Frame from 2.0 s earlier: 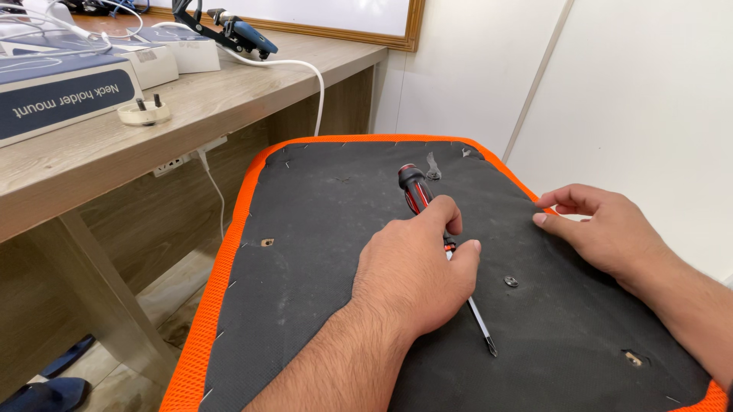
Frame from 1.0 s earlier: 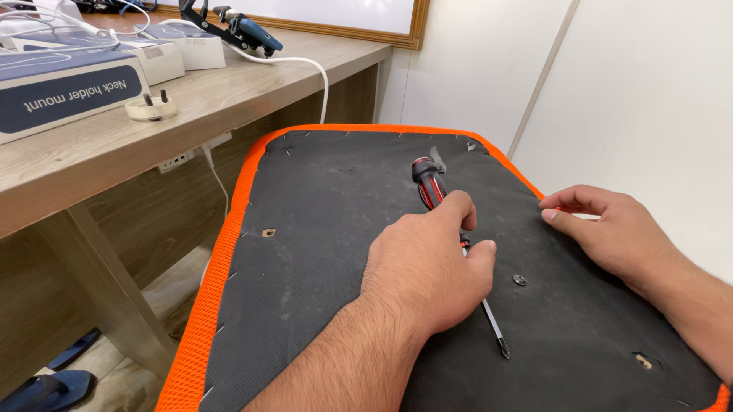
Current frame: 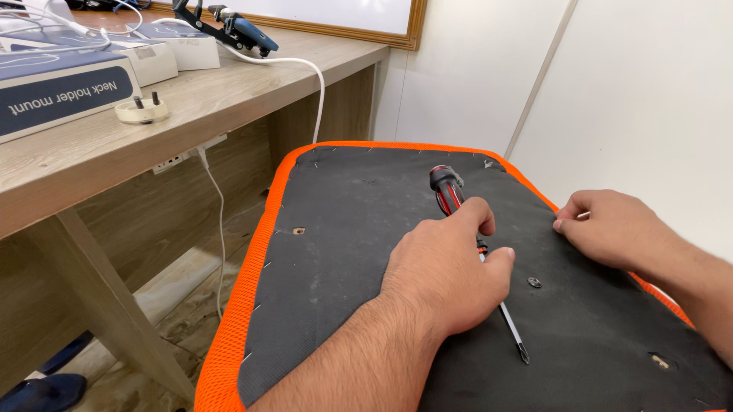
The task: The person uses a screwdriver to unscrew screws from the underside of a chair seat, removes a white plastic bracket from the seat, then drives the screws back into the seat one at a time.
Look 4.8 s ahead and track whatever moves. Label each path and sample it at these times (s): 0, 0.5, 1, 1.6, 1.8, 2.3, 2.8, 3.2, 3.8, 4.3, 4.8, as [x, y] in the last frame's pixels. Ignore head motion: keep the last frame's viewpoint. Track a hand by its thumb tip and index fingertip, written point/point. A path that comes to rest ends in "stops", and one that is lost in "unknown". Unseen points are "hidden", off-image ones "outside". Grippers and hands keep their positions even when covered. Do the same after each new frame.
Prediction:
red and black screwdriver: [473, 236] [478, 235] [464, 233] [471, 236] [469, 236] [421, 226] [417, 222] [424, 234] stops
left hand: [503, 259]/[480, 235] [508, 262]/[484, 234] [491, 250]/[470, 236] [499, 258]/[476, 235] [497, 256]/[473, 236] [429, 248]/[428, 219] [423, 247]/[418, 183] [427, 251]/[428, 203] [434, 251]/[430, 208] stops
right hand: [560, 226]/[568, 231] [544, 222]/[567, 229] [536, 218]/[557, 226] [553, 220]/[562, 224] [545, 218]/[561, 225] [546, 222]/[554, 225] [542, 219]/[549, 227] [542, 219]/[558, 228] stops

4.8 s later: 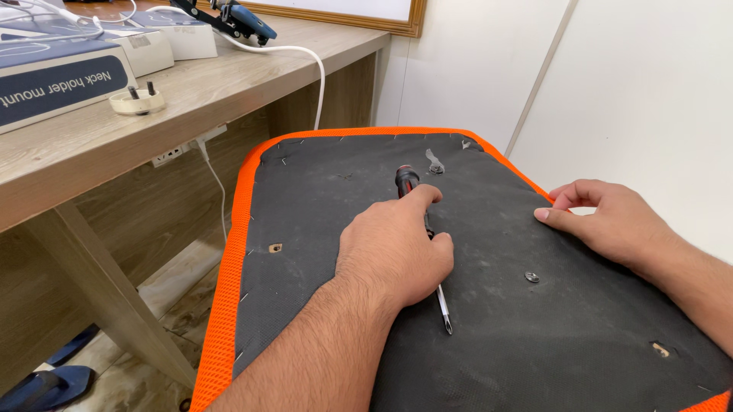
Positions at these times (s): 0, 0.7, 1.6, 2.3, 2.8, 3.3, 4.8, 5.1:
red and black screwdriver: [423, 228] [424, 218] [664, 137] [622, 143] [594, 134] [574, 133] [590, 134] [589, 132]
left hand: [434, 243]/[427, 201] [447, 211]/[421, 181] [491, 209]/[430, 172] [491, 211]/[442, 187] [490, 212]/[446, 193] [492, 215]/[448, 198] [495, 221]/[456, 213] [490, 225]/[455, 215]
right hand: [542, 215]/[561, 219] [522, 221]/[514, 220] [619, 160]/[600, 167] [585, 170]/[569, 178] [566, 167]/[556, 180] [552, 178]/[549, 179] [555, 173]/[546, 182] [556, 173]/[548, 186]

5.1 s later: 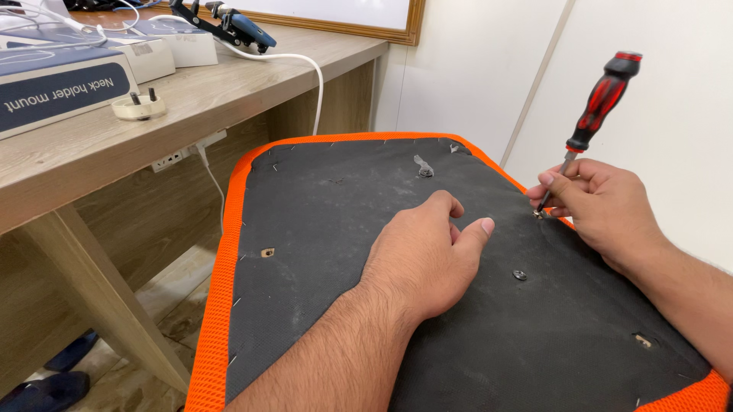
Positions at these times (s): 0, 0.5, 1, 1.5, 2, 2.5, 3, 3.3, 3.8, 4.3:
left hand: [484, 227]/[451, 219] [483, 233]/[453, 225] [478, 241]/[456, 230] unknown
right hand: [549, 177]/[542, 190] [551, 174]/[539, 175] [548, 181]/[543, 188] [550, 178]/[539, 173] [549, 175]/[538, 175] [548, 177]/[542, 188] [553, 173]/[537, 176] [549, 177]/[537, 174] [547, 176]/[543, 186] [545, 175]/[535, 187]

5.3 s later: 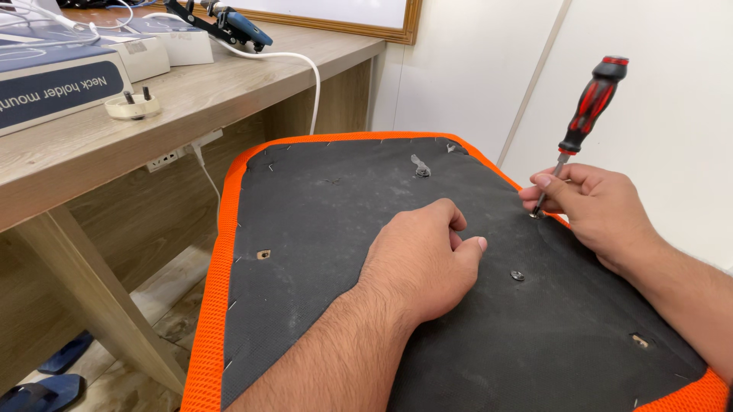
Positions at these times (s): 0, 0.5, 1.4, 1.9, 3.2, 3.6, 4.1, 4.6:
red and black screwdriver: [572, 141] [578, 142] [563, 146] [577, 143] [573, 143] [583, 146] [608, 140] [574, 181]
left hand: [477, 246]/[455, 233] [477, 246]/[455, 233] [478, 246]/[456, 232] [476, 246]/[456, 232] [478, 247]/[456, 234] [477, 247]/[457, 234] [504, 280]/[494, 272] [508, 281]/[490, 271]
right hand: [540, 176]/[531, 189] [544, 175]/[533, 182] [541, 180]/[535, 183] [541, 181]/[541, 188] [546, 178]/[535, 184] [547, 177]/[535, 177] [557, 173]/[546, 180] [541, 224]/[528, 234]

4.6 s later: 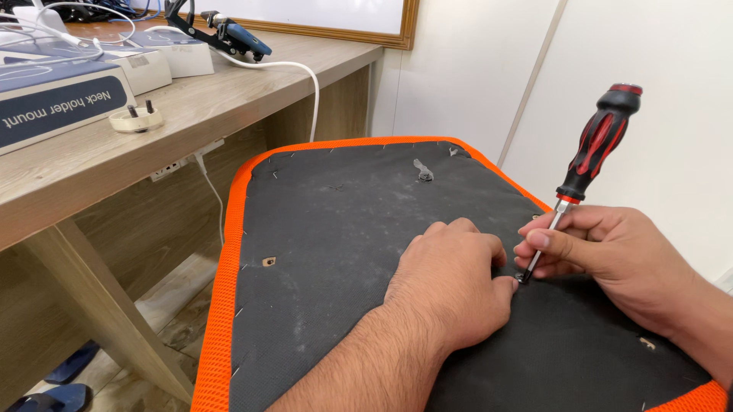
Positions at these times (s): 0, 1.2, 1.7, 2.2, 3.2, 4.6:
red and black screwdriver: [575, 184] [594, 205] [585, 190] [568, 186] [573, 183] [568, 175]
left hand: [511, 286]/[493, 275] [534, 276]/[521, 275] [531, 283]/[515, 279] [530, 282]/[516, 275] [528, 281]/[515, 275] [531, 280]/[508, 270]
right hand: [543, 228]/[529, 238] [546, 251]/[539, 247] [581, 196]/[545, 187] [574, 197]/[540, 191] [570, 203]/[558, 184] [628, 71]/[578, 132]

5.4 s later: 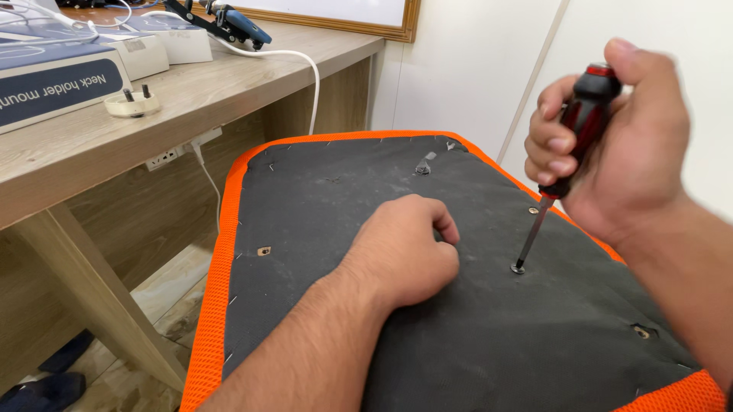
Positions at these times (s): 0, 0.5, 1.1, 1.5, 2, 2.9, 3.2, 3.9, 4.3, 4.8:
red and black screwdriver: [565, 169] [554, 161] [567, 166] [533, 167] [479, 156] [471, 185] [474, 184] [449, 175] [453, 176] [445, 179]
orange and black chair seat: [407, 263] [404, 262] [415, 259] [421, 260] [435, 260] [429, 261] [430, 260] [446, 265] [454, 268] [454, 268]
dark round-head screw: [381, 296] [380, 298] [385, 289] [390, 282] [390, 282] [395, 283] [395, 284] [424, 291] [441, 299] hidden
left hand: [437, 257]/[445, 246] [367, 303]/[367, 293] [387, 287]/[377, 266] [377, 275]/[372, 256] [389, 250]/[389, 248] [386, 289]/[392, 280] [387, 295]/[393, 278] [412, 293]/[399, 278] [433, 256]/[422, 252] [432, 256]/[422, 262]
right hand: [624, 58]/[563, 121] [536, 141]/[521, 181] [552, 155]/[535, 190] [506, 154]/[514, 202] [469, 155]/[445, 185] [461, 191]/[433, 212] [463, 195]/[436, 211] [435, 184]/[414, 210] [439, 189]/[410, 204] [439, 191]/[425, 188]

